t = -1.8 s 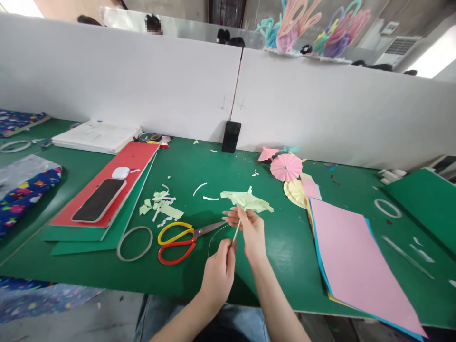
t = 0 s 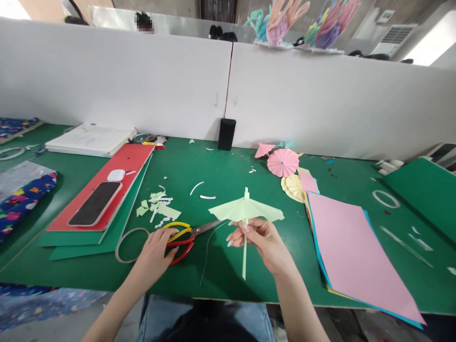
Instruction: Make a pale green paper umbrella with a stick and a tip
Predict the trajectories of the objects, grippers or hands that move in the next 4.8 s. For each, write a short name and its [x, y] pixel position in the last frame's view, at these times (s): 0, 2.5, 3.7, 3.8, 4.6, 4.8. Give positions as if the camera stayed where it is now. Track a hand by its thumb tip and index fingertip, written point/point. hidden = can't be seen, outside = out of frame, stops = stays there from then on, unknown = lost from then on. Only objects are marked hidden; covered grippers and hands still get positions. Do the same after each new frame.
pale green paper umbrella: [247, 210] [260, 239] [255, 232] [255, 232] [239, 200] [244, 195]
red and yellow scissors: [187, 237] [186, 236] [195, 241] [197, 239] [181, 222] [185, 219]
left hand: [174, 244]/[178, 234] [181, 235]/[181, 237] [190, 240]/[182, 251] [198, 237]/[187, 249] [181, 222]/[179, 219] [189, 224]/[188, 221]
right hand: [241, 224]/[234, 233] [270, 237]/[250, 237] unknown

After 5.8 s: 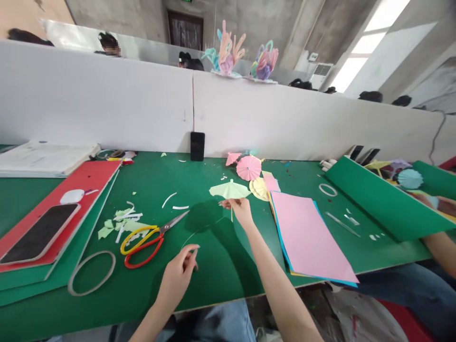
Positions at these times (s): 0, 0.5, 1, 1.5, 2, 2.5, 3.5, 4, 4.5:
pale green paper umbrella: [230, 191] [232, 198] [229, 194] [223, 182] [224, 186] [265, 220] stops
pale green paper strip: [135, 226] [135, 226] [135, 226] [135, 226] [135, 226] [135, 226] [140, 230] [143, 210] [189, 206]
left hand: [196, 254]/[198, 251] [191, 252]/[190, 248] [190, 250]/[190, 247] [190, 252]/[192, 249] [189, 253]/[191, 250] [164, 258]/[164, 250] [140, 228]/[141, 223] [136, 212]/[135, 212] [177, 197]/[179, 196]
right hand: [226, 195]/[224, 196] [238, 191]/[234, 189] [231, 191]/[228, 187] [221, 188]/[219, 190] [221, 195]/[220, 195] [238, 210]/[238, 207] [214, 224]/[215, 217] [199, 237]/[201, 231] [192, 200]/[188, 215]

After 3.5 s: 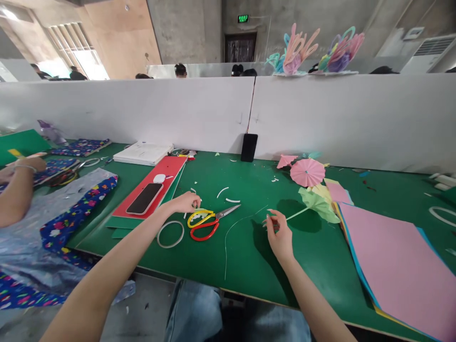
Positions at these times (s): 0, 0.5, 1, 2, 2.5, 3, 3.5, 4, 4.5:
pale green paper strip: [200, 210] [209, 191] [246, 196] [249, 199] [248, 202] [255, 193] [262, 189] [255, 195] [257, 196]
thin roll of white double-sided tape: [170, 234] [170, 234] [170, 234] [170, 234] [169, 241] [237, 214] [259, 211] [256, 216] [259, 215]
left hand: [200, 208]/[201, 205] [205, 191]/[203, 191] [235, 185]/[235, 185] [200, 183]/[194, 190] [181, 245]/[173, 249] [236, 208]/[233, 220] [257, 216]/[256, 224] [253, 219]/[263, 211] [257, 235]/[257, 231]
right hand: [267, 218]/[268, 213] [254, 225]/[254, 222] [249, 190]/[243, 204] [252, 195]/[250, 205] [251, 197]/[248, 206] [261, 196]/[252, 193] [270, 187]/[267, 199] [259, 191]/[256, 199] [263, 192]/[260, 203]

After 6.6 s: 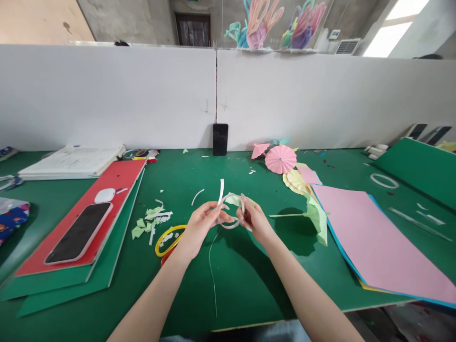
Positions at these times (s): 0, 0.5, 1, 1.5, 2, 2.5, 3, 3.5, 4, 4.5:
pale green paper strip: [234, 199] [242, 196] [240, 197] [242, 196] [240, 197] [241, 197] [230, 204] [231, 202] [255, 152] [257, 149]
thin roll of white double-sided tape: [231, 211] [236, 203] [231, 204] [235, 202] [234, 203] [234, 204] [224, 217] [223, 215] [226, 185] [238, 188]
left hand: [221, 206]/[226, 208] [227, 214]/[222, 224] [222, 210]/[216, 228] [188, 193]/[189, 203] [163, 200]/[162, 205] [186, 192]/[189, 200] [220, 214]/[226, 199] [216, 212]/[218, 208] [237, 190]/[246, 174] [243, 190]/[245, 166]
right hand: [241, 195]/[239, 206] [249, 193]/[249, 205] [248, 194]/[245, 208] [246, 195]/[246, 204] [246, 196]/[246, 204] [246, 195]/[245, 204] [236, 201]/[235, 211] [239, 198]/[235, 209] [258, 155]/[248, 152] [265, 149]/[254, 155]

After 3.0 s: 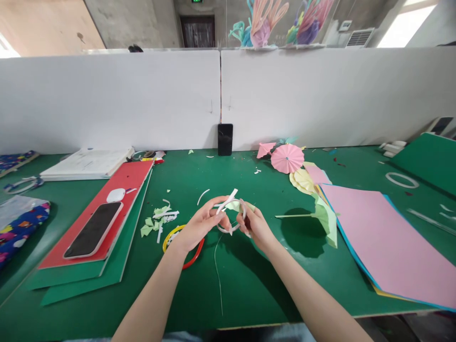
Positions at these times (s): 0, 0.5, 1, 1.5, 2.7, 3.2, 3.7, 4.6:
pale green paper strip: [235, 204] [235, 202] [259, 152] [262, 148] [242, 162] [259, 158] [256, 168] [228, 185]
thin roll of white double-sided tape: [229, 217] [228, 215] [230, 185] [242, 188] [223, 198] [221, 192] [197, 192] [170, 166]
left hand: [225, 214]/[230, 198] [221, 211]/[223, 208] [241, 190]/[250, 174] [248, 190]/[250, 166] [231, 204]/[232, 211] [227, 190]/[233, 199] [192, 190]/[196, 202] [172, 168]/[173, 174]
right hand: [240, 201]/[240, 211] [244, 198]/[240, 208] [262, 154]/[253, 152] [269, 149]/[258, 155] [246, 158]/[237, 164] [267, 152]/[257, 169] [254, 157]/[248, 174] [231, 171]/[219, 196]

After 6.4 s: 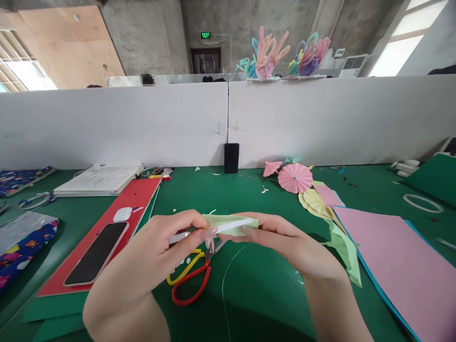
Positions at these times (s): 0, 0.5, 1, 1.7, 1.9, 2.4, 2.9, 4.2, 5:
pale green paper strip: [232, 225] [229, 220] [234, 238] [236, 244] [237, 245] [236, 245] [236, 246] [238, 261] [236, 262]
thin roll of white double-sided tape: [185, 236] [170, 262] [187, 244] [187, 244] [186, 246] [184, 247] [182, 249] [185, 257] [182, 261]
left hand: [211, 229]/[209, 241] [194, 255]/[191, 262] [211, 237]/[212, 245] [208, 235]/[209, 246] [207, 238]/[209, 249] [206, 240]/[209, 250] [206, 240]/[208, 251] [210, 250]/[211, 262] [205, 257]/[211, 262]
right hand: [241, 229]/[219, 219] [240, 219]/[234, 227] [240, 241]/[227, 240] [243, 250]/[227, 247] [243, 251]/[225, 248] [242, 255]/[225, 251] [243, 258]/[225, 235] [251, 259]/[229, 253] [253, 262]/[234, 271]

